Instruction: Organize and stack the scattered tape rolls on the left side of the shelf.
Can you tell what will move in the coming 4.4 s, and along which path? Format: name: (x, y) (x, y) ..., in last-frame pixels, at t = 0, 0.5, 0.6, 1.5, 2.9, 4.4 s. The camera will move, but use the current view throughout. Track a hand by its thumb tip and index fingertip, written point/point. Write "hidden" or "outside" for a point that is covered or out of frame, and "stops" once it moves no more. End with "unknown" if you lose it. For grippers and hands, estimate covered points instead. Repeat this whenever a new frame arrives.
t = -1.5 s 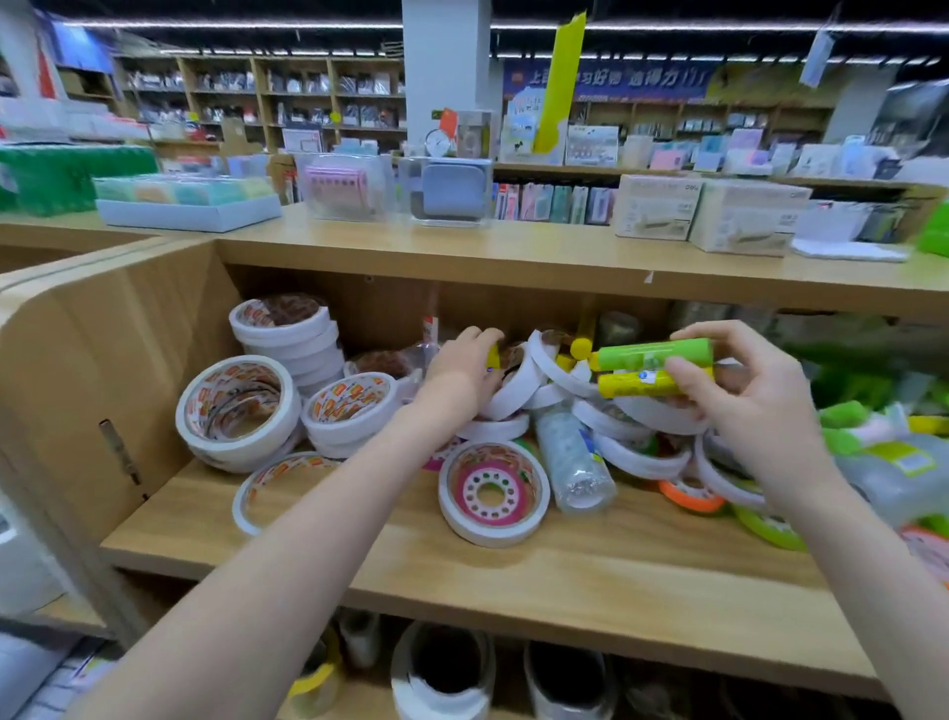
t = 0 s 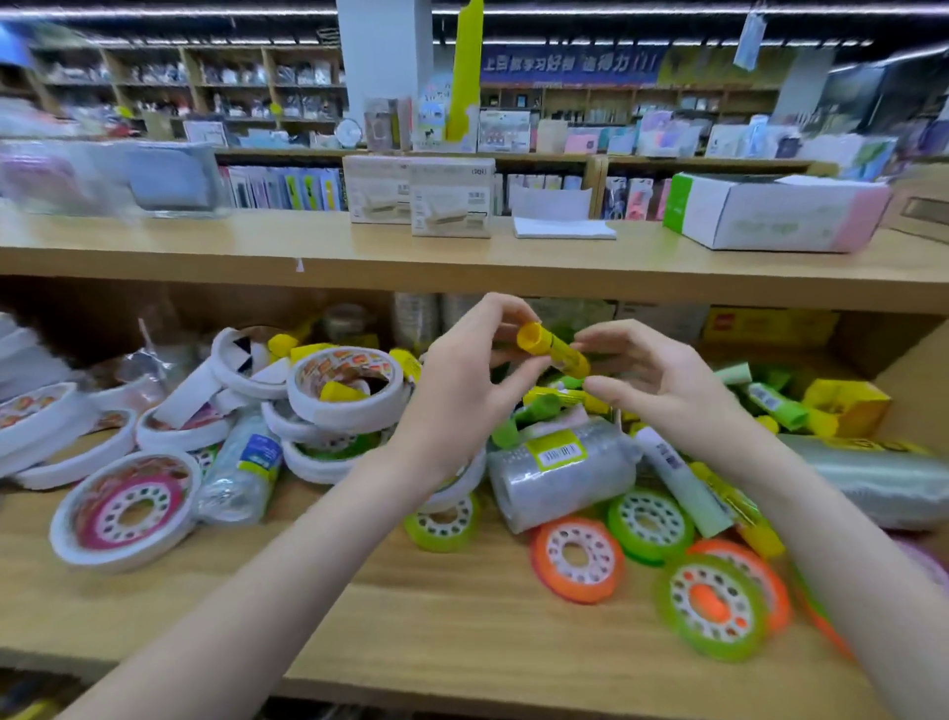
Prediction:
yellow glue stick: (341, 392) (362, 380) (367, 377) (416, 348) (565, 418) hidden
yellow glue stick: (406, 364) (406, 364) (406, 364) (406, 364) (572, 354) hidden
wide white tape roll: (346, 389) (346, 389) (379, 388) (322, 384) (364, 389) (313, 388)
left hand: (545, 354)/(538, 325) (405, 380)/(418, 370) (361, 388)/(381, 376) (281, 394)/(311, 363) (379, 417)/(387, 391) (278, 353)/(307, 326)
right hand: (580, 383)/(573, 351) (588, 373)/(579, 370) (563, 383)/(555, 377) (409, 281)/(434, 287) (565, 369)/(580, 377) (337, 353)/(352, 329)

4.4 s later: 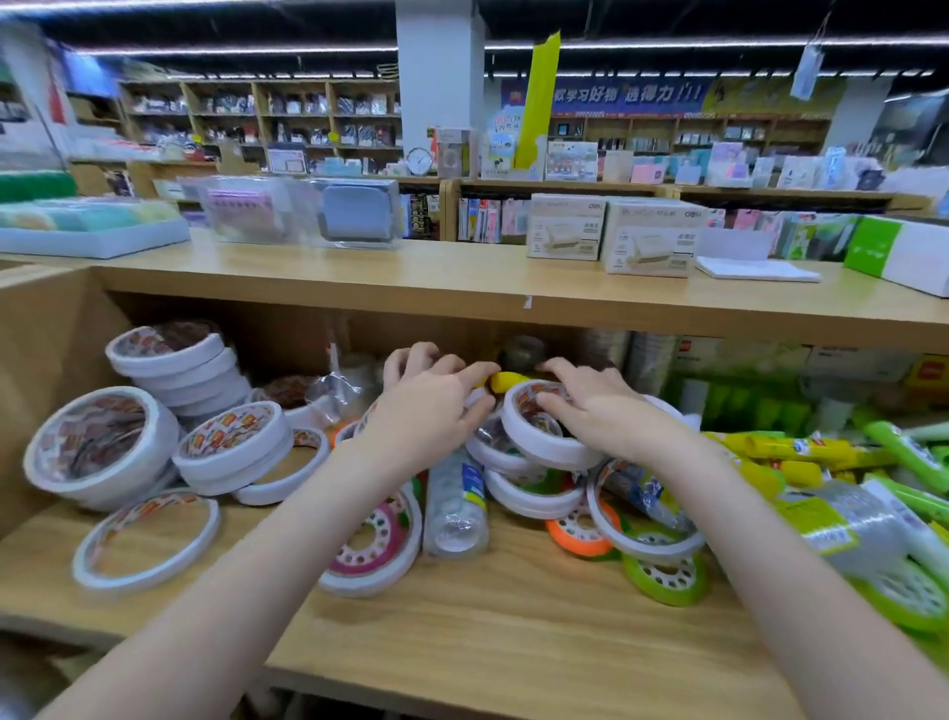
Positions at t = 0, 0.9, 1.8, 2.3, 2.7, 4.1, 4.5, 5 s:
yellow glue stick: hidden (464, 398) (456, 384) (700, 389) (732, 446) hidden hidden hidden
yellow glue stick: (510, 382) (519, 372) (560, 376) (766, 445) (766, 445) hidden hidden hidden
wide white tape roll: (550, 423) (550, 423) (550, 423) (550, 423) (550, 423) (504, 411) (490, 401) (152, 383)
white tape roll: (648, 506) (648, 506) (648, 506) (648, 506) (648, 506) (617, 460) (633, 417) (360, 406)
left hand: (492, 386)/(498, 358) (421, 402)/(446, 399) (422, 392)/(448, 388) (665, 403)/(698, 399) (659, 450)/(664, 451) (477, 462)/(491, 440) (458, 454)/(474, 434) (139, 453)/(137, 424)
right hand: (535, 387)/(534, 362) (536, 380)/(543, 373) (573, 390)/(585, 382) (825, 450)/(806, 442) (854, 508)/(835, 484) (623, 506)/(599, 431) (649, 461)/(633, 440) (381, 456)/(372, 438)

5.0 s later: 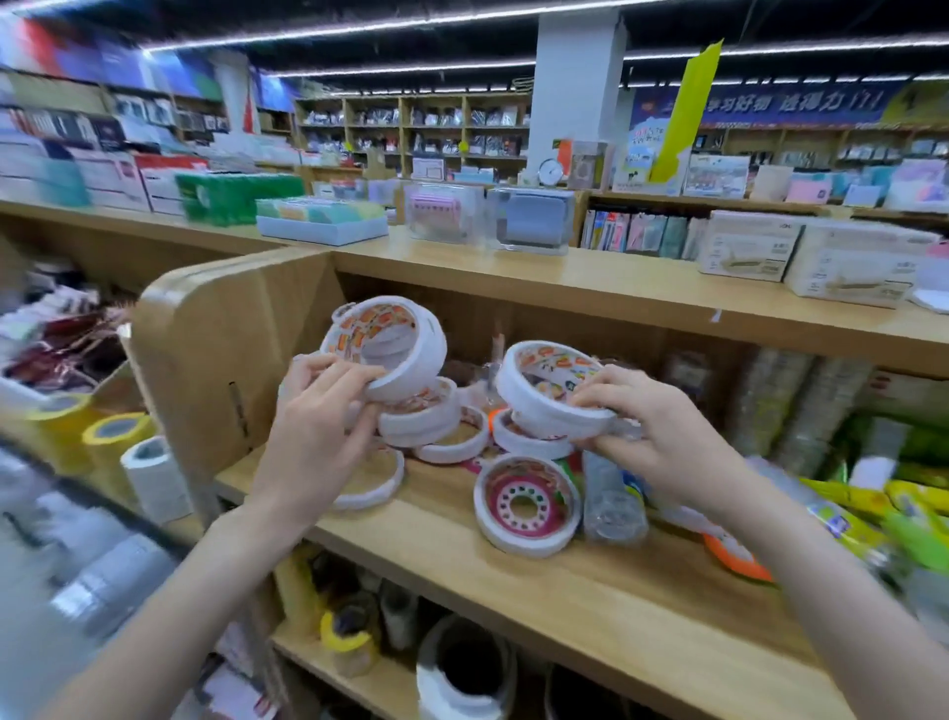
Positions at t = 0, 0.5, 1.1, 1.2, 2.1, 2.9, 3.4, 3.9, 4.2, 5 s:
wide white tape roll: (385, 346) (300, 369) (326, 340) (316, 351) stops
white tape roll: (556, 387) (425, 378) (415, 384) stops
wide white tape roll: hidden hidden hidden (515, 403) (560, 380) (398, 363) (398, 363) (408, 354) (418, 358) (418, 358)
white tape roll: hidden hidden hidden hidden hidden (443, 354) (294, 316) (295, 336) stops
white tape roll: (531, 435) (531, 435) (531, 435) (531, 435) (531, 435) (531, 435) (531, 435) (531, 435) (531, 435) (505, 333)
left hand: (373, 399)/(374, 376) (346, 398)/(326, 386) (335, 378)/(327, 332) (339, 403)/(341, 358) (429, 453)/(441, 401) (319, 431)/(303, 375) (326, 427)/(295, 360) (344, 419)/(332, 351) (355, 428)/(360, 382) (401, 448)/(402, 378)
right hand: (567, 434)/(557, 418) (420, 415)/(423, 391) (477, 392)/(474, 358) (517, 404)/(509, 384) (591, 432)/(585, 407) (456, 341)/(447, 306) (362, 307)/(338, 281) (424, 341)/(418, 330) (500, 374)/(487, 354) (528, 369)/(502, 339)

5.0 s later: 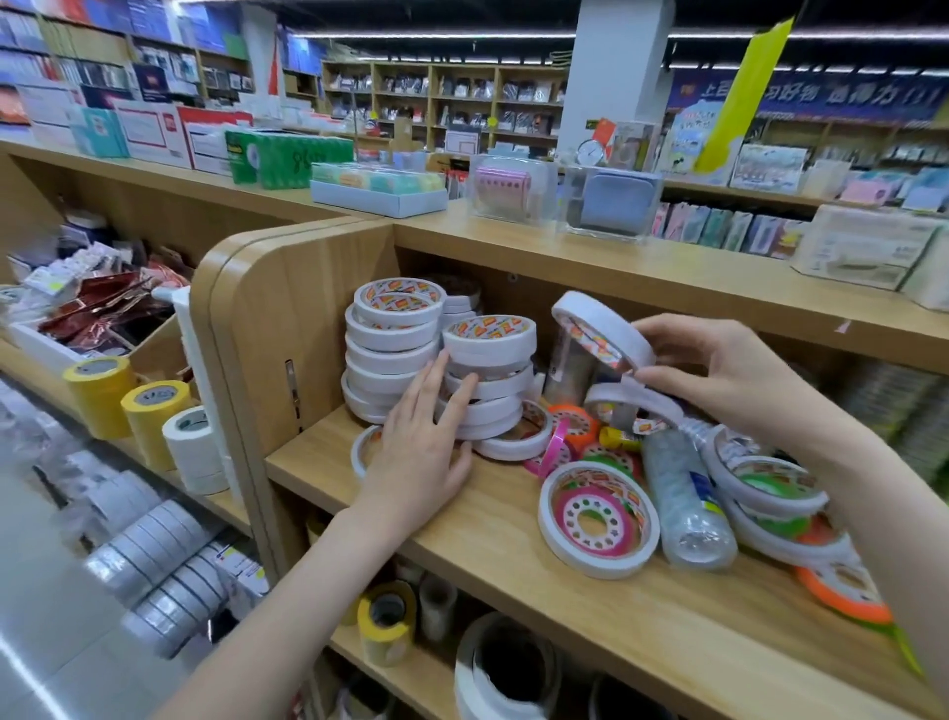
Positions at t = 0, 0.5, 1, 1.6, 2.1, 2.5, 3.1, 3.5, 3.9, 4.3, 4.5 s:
white tape roll: (603, 330) (489, 323) stops
white tape roll: (598, 518) (598, 518) (594, 519) (474, 276) (405, 291) stops
pink tape roll: (553, 450) (501, 546) (488, 501) (417, 457) (385, 491) (412, 517) (458, 532) (459, 532) (480, 530) (521, 536) (518, 530)
pink tape roll: (547, 458) (547, 458) (547, 458) (547, 458) (547, 458) (541, 463) (544, 465) (566, 446) (629, 526) (642, 529) (627, 463)
green tape roll: hidden hidden hidden (599, 482) (599, 482) hidden hidden hidden (624, 568) (624, 541) (611, 476)
left hand: (463, 442)/(469, 369) (536, 567)/(545, 495) (522, 515)/(527, 451) (451, 471)/(442, 413) (422, 502)/(411, 464) (433, 525)/(446, 503) (494, 550)/(500, 524) (489, 553)/(500, 529) (520, 561)/(523, 507) (555, 563)/(571, 517) (549, 541)/(562, 518)
right hand: (626, 371)/(602, 337) (533, 423)/(518, 425) (586, 584)/(593, 557) (492, 298)/(494, 287) (541, 370)/(526, 364) (526, 443)/(523, 430) (538, 476)/(549, 454) (557, 455)/(578, 451) (602, 555)/(646, 541) (625, 561)/(639, 530) (614, 496)/(628, 471)

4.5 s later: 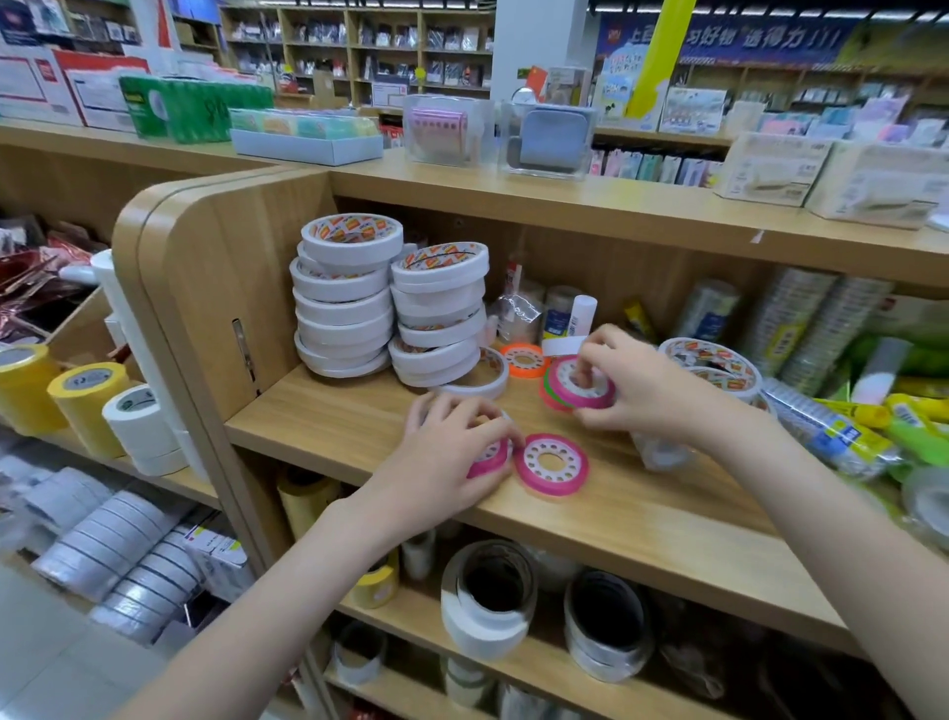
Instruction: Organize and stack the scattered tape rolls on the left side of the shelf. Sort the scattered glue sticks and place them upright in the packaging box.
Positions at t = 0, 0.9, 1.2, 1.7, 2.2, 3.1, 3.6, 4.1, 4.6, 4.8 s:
white tape roll: (571, 346) (571, 346) (571, 346) (571, 346) (571, 346) (594, 310) (490, 266) (286, 400) (288, 403) (295, 399)
bunch of white tape rolls: (712, 374) (712, 374) (712, 374) (712, 374) (712, 374) (710, 318) (648, 269) (397, 389) (385, 401) (384, 401)
pink tape roll: (488, 454) (511, 454) (507, 447) (513, 386) (575, 414) (551, 413) stops
pink tape roll: (550, 463) (519, 461) (516, 454) (530, 381) (588, 415) stops
pink tape roll: (581, 382) (583, 391) (557, 403) (735, 337) (737, 475) stops
green tape roll: (568, 395) (577, 410) (553, 419) (721, 350) (730, 490) (731, 498) stops
coral pink tape roll: (556, 398) (556, 398) (554, 435) (711, 359) (734, 496) (731, 509) stops
left hand: (517, 459)/(527, 439) (531, 485)/(536, 408) (529, 474)/(533, 403) (545, 412)/(529, 344) (606, 426)/(595, 374) (558, 311)/(576, 292) (439, 289)/(450, 270) (268, 426)/(286, 395) (298, 422)/(304, 366) (323, 390)/(325, 338)
right hand: (572, 414)/(583, 389) (572, 430)/(582, 406) (550, 444)/(553, 410) (713, 387)/(732, 362) (716, 494)/(735, 457) (712, 361)/(726, 359) (657, 323)/(673, 316) (422, 435)/(426, 413) (394, 454)/(395, 394) (471, 389)/(472, 373)

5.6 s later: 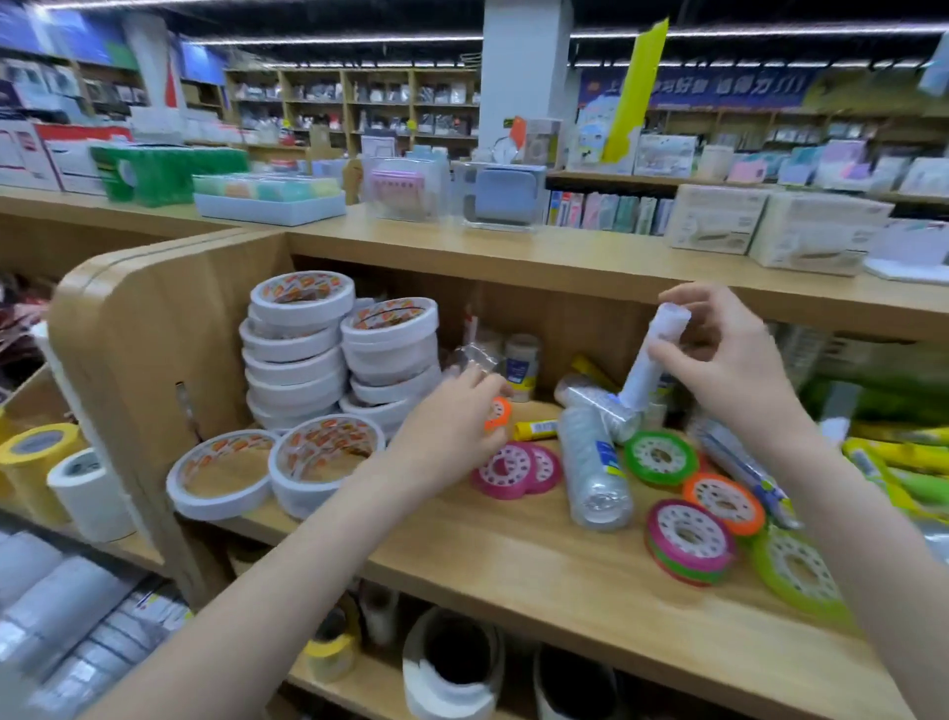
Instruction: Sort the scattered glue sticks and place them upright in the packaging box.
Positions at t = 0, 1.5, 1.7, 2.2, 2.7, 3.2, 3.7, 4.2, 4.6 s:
white glue stick: (652, 358) (570, 372) (598, 348) outside outside outside outside outside hidden
yellow glue stick: (537, 429) (487, 387) (494, 382) (697, 409) (848, 437) outside (932, 439) stops
yellow glue stick: (592, 373) hidden (575, 358) outside (932, 459) hidden hidden hidden hidden
left hand: (508, 416)/(513, 385) (499, 393)/(496, 387) (502, 387)/(503, 372) (688, 422)/(728, 406) (828, 451)/(855, 431) outside (894, 444)/(913, 431) (917, 549)/(880, 519) (792, 587)/(761, 543)
right hand: (648, 339)/(654, 302) (566, 395)/(583, 388) (579, 369)/(587, 356) (947, 432)/outside (943, 435)/(912, 399) outside outside outside outside

